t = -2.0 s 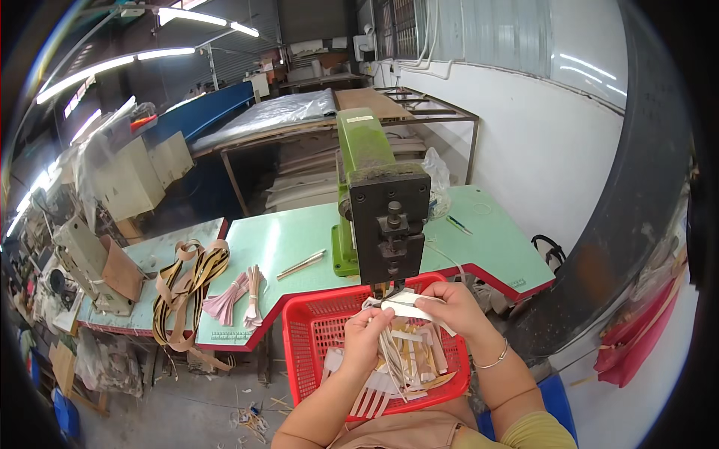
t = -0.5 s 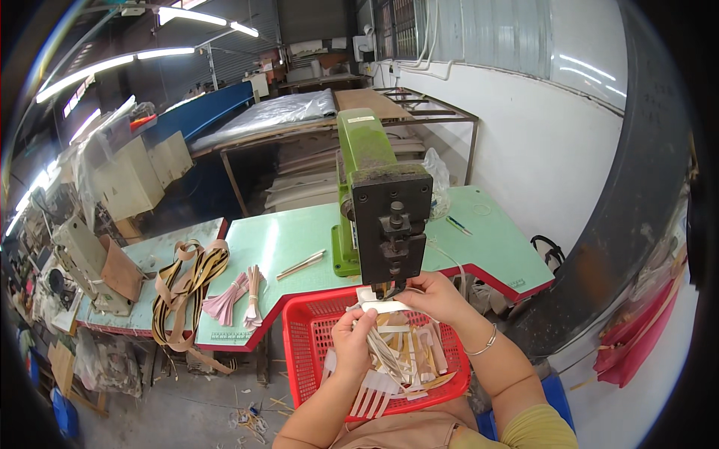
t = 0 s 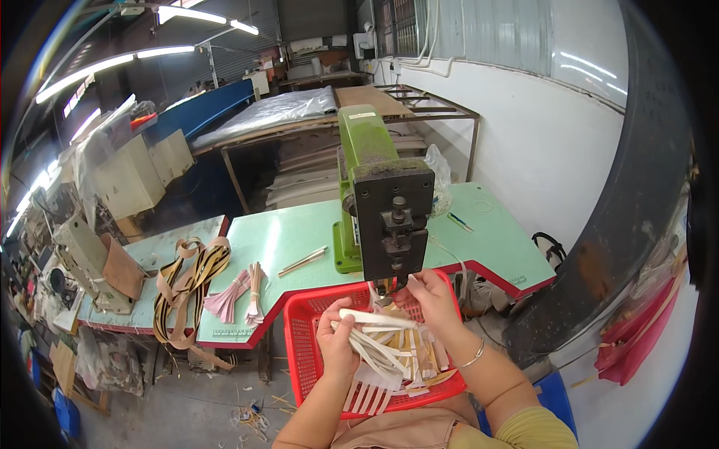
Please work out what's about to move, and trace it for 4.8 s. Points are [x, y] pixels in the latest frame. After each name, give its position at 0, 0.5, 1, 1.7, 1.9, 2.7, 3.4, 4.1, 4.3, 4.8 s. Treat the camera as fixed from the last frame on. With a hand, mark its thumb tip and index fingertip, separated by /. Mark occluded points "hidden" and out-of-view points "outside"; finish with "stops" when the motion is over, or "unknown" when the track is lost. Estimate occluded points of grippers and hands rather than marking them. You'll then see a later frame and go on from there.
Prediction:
bundle of white strips: [373, 342] [381, 359] [344, 349] [337, 348] [336, 348] [349, 365] [350, 365] [347, 366] [347, 366] [357, 378]
single white strip: [411, 281] [402, 311] [388, 301] [374, 305] [369, 306] [361, 327] [359, 320] [356, 317] [355, 317] [363, 332]
left hand: [349, 315]/[342, 317] [402, 332]/[401, 333] [371, 311]/[372, 309] [355, 312]/[356, 310] [350, 315]/[351, 312] [353, 335]/[351, 335] [347, 322]/[351, 326] [343, 319]/[349, 326] [339, 321]/[346, 329] [351, 336]/[355, 340]
right hand: [409, 281]/[403, 280] [407, 307]/[403, 303] [407, 300]/[400, 303] [395, 306]/[389, 310] [389, 306]/[384, 312] [386, 308]/[381, 316] [395, 306]/[388, 312] [391, 307]/[386, 313] stops

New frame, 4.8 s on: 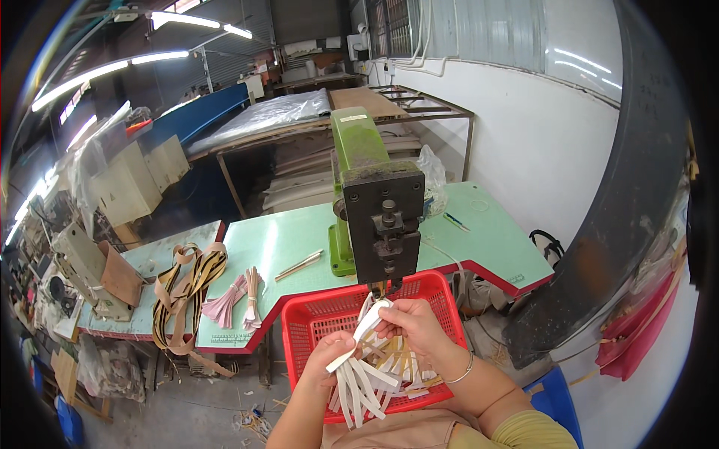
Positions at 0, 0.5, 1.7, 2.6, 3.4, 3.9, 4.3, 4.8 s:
bundle of white strips: [355, 382] [363, 363] [387, 351] [388, 348] [367, 360] [392, 350] [416, 339] [403, 327]
small stack of cream strips: [299, 265] [299, 265] [299, 265] [299, 265] [299, 265] [299, 265] [302, 257] [376, 321]
single white strip: [359, 336] [382, 342] [394, 315] [385, 305] hidden hidden hidden hidden
left hand: [348, 340]/[352, 344] [372, 324]/[376, 321] [383, 312]/[381, 314] [372, 313]/[372, 319] [343, 330]/[344, 328] [351, 309]/[354, 305] [293, 266]/[292, 268] [367, 325]/[362, 316]
right hand: [385, 310]/[379, 317] [387, 311]/[387, 317] [400, 325]/[399, 327] [395, 301]/[397, 303] [370, 365]/[376, 334] [384, 365]/[383, 367] [406, 349]/[399, 351] [394, 338]/[394, 337]

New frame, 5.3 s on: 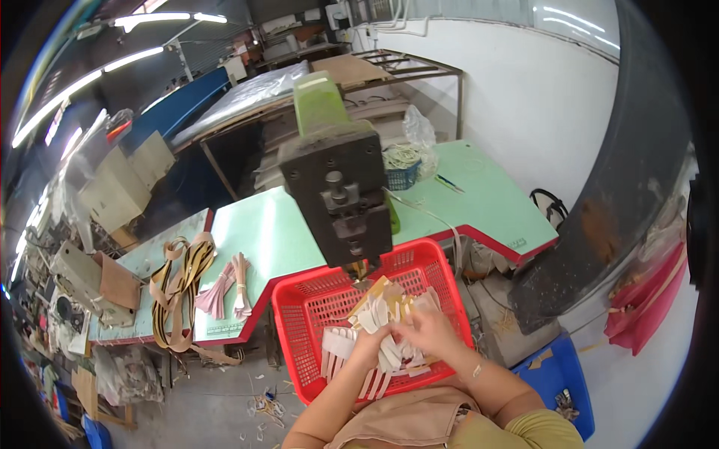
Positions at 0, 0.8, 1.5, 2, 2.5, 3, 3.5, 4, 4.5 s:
bundle of white strips: [382, 333] [371, 366] hidden hidden [371, 322] [366, 338] [363, 349] [365, 362] [367, 385]
thin rubber band: [472, 163] [472, 163] [478, 164] [482, 179] [392, 305] [389, 315] [384, 327] [364, 361] [370, 378]
left hand: [391, 326]/[392, 322] [389, 371]/[394, 378] [368, 377]/[373, 385] [379, 367]/[384, 373] [383, 329]/[383, 326] [375, 342]/[376, 331] [380, 354]/[383, 349] [388, 359]/[388, 362] [373, 378]/[384, 380]
right hand: [397, 339]/[398, 321] [418, 206]/[418, 204] [467, 181]/[468, 179] [480, 184]/[480, 184] [391, 308]/[391, 305] [387, 345]/[369, 327] [387, 343]/[377, 297] [390, 363]/[373, 318] [389, 383]/[380, 373]

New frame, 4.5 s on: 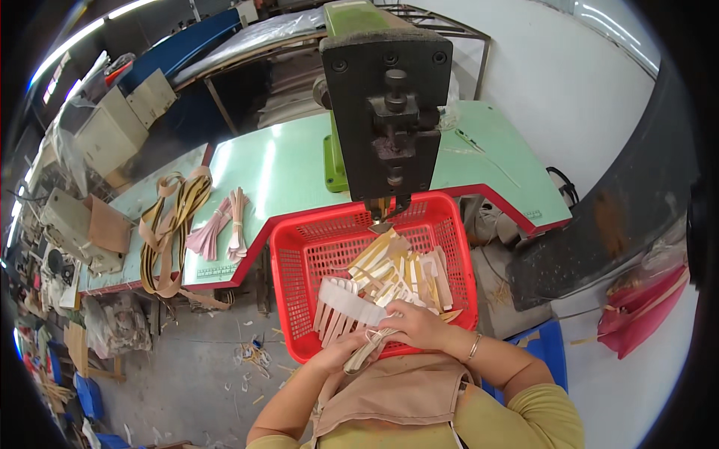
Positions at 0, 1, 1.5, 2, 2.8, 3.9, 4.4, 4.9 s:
bundle of white strips: [371, 346] [268, 173] stops
comb-shaped sheet of white strips: [346, 309] [341, 328] [373, 316] [400, 288] [425, 278] [372, 269] [359, 270] [360, 277]
left hand: [371, 337]/[382, 340] [335, 311]/[333, 304] [404, 355]/[411, 344] [403, 337]/[408, 329] [449, 359]/[460, 345] [373, 235]/[363, 238] [351, 236]/[346, 241] [339, 247]/[338, 253]
right hand: [388, 344]/[380, 332] [508, 270]/[508, 260] [384, 311]/[381, 299] [421, 276]/[417, 265] [409, 296]/[400, 290] [408, 236]/[397, 233] [390, 239]/[378, 237] [379, 240]/[372, 249]

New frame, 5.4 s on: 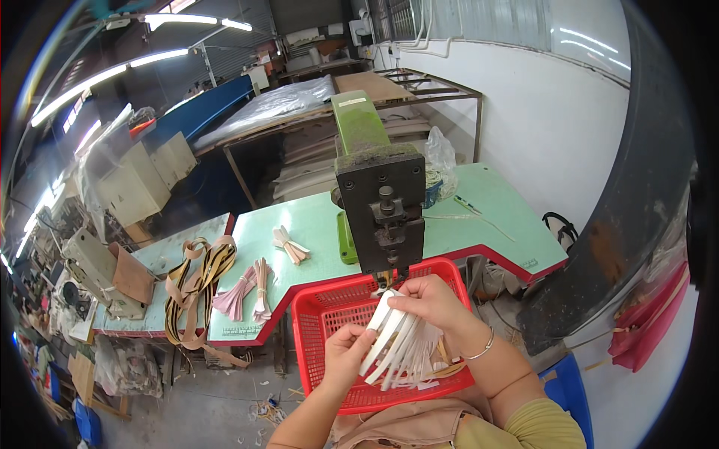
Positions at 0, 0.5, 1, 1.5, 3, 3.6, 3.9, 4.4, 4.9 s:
comb-shaped sheet of white strips: [401, 337] [410, 334] [398, 329] [419, 301] [430, 269] [438, 261] [437, 259] [436, 262] [424, 306]
single white strip with tan back: hidden hidden hidden hidden [405, 293] [397, 294] [386, 294] [377, 303] [382, 315]
left hand: [371, 333]/[371, 335] [391, 300]/[394, 303] [389, 301]/[390, 305] [393, 301]/[393, 304] [393, 298]/[392, 305] [382, 298]/[381, 304] [371, 297]/[368, 304] [372, 327]/[371, 325] [382, 350]/[386, 345]
right hand: [393, 299]/[394, 304] [403, 291]/[411, 284] [409, 326]/[388, 331] [429, 306]/[422, 303] [419, 274]/[419, 269] [413, 274]/[412, 270] [406, 277]/[406, 275] [426, 268]/[422, 267] [436, 305]/[425, 305]

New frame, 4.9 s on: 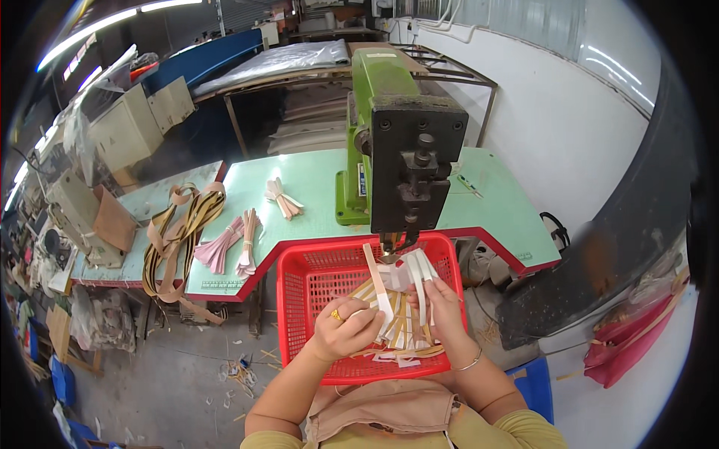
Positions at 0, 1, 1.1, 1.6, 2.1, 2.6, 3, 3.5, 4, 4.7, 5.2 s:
comb-shaped sheet of white strips: [417, 281] [388, 293] [387, 287] [385, 279] [377, 280] [364, 284] [367, 309] [384, 301] [399, 304] [399, 299] [424, 264]
left hand: [372, 321]/[378, 316] [392, 286]/[387, 283] [386, 278]/[379, 278] [380, 260]/[371, 262] [372, 260]/[365, 264] [355, 262]/[347, 267] [351, 273]/[346, 280] [366, 297]/[361, 301] [386, 275]/[388, 275] [390, 272]/[391, 274] [393, 270]/[396, 274]
right hand: [430, 281]/[418, 280] [418, 276]/[412, 276] [416, 272]/[410, 274] [417, 267]/[411, 272] [409, 268]/[400, 272] [391, 271]/[385, 274] [391, 269]/[385, 273] [394, 267]/[393, 272] [396, 265]/[402, 265] [417, 285]/[386, 300] [436, 271]/[435, 259]

